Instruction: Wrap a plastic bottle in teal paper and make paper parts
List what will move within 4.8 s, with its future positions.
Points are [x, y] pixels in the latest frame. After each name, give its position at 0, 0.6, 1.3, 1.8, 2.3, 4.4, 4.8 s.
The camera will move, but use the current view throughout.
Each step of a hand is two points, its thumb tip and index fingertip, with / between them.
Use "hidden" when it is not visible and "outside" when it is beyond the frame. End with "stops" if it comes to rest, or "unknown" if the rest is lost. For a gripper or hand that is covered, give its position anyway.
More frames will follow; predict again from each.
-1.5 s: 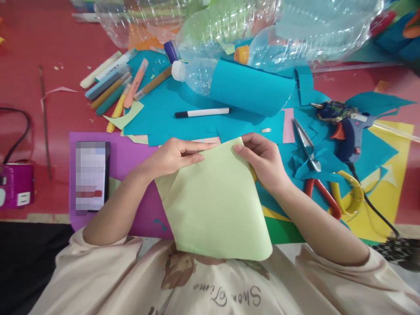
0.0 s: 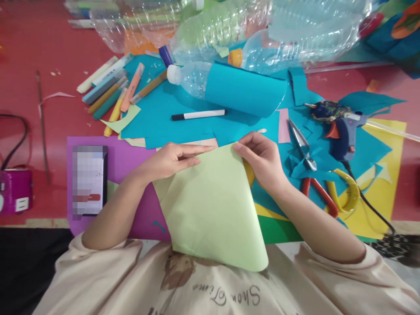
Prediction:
large light green paper sheet: [211, 207] [213, 210] [211, 201] [210, 202] [209, 213] [335, 39] [242, 115]
left hand: [202, 161]/[213, 148] [203, 163]/[215, 151] [200, 157]/[209, 144] [201, 156]/[210, 142] [220, 144]/[215, 151] [199, 145]/[205, 118] [202, 146]/[202, 121]
right hand: [230, 145]/[238, 151] [238, 143]/[240, 150] [231, 143]/[236, 153] [230, 146]/[236, 155] [220, 161]/[227, 168] [295, 139]/[273, 115] [215, 188]/[204, 164]

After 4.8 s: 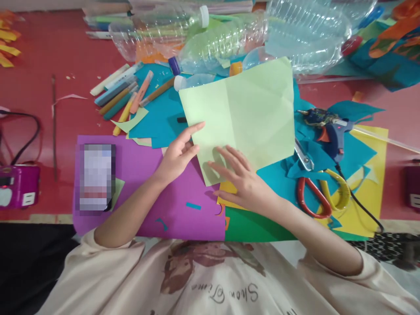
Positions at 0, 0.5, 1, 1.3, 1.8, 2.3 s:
large light green paper sheet: [241, 118] [241, 119] [245, 119] [240, 121] [233, 89] [221, 91]
left hand: [205, 145]/[205, 123] [203, 138]/[198, 117] [179, 145]/[217, 143] [197, 146]/[205, 140] [179, 131]/[176, 126] [175, 133]/[175, 127]
right hand: [216, 185]/[206, 163] [230, 159]/[230, 134] [211, 204]/[199, 154] [202, 200]/[193, 168] [224, 168]/[214, 154] [303, 191]/[299, 175]

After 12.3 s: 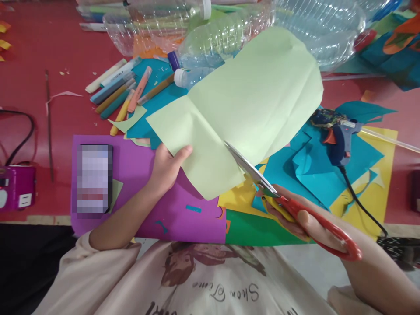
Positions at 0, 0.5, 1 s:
scissors with red and yellow handles: [281, 200] [277, 199] [272, 198]
left hand: [191, 145]/[186, 133] [197, 152]/[188, 131] [196, 152]/[190, 134]

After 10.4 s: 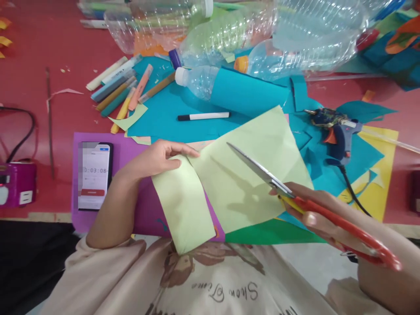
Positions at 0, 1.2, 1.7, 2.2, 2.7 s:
light green paper rectangle: [184, 203] [188, 186] [217, 169] [214, 176] [215, 161]
left hand: [185, 164]/[200, 157] [195, 143]/[204, 122] [215, 132]/[223, 110] [216, 128]/[219, 105] [211, 136]/[211, 128]

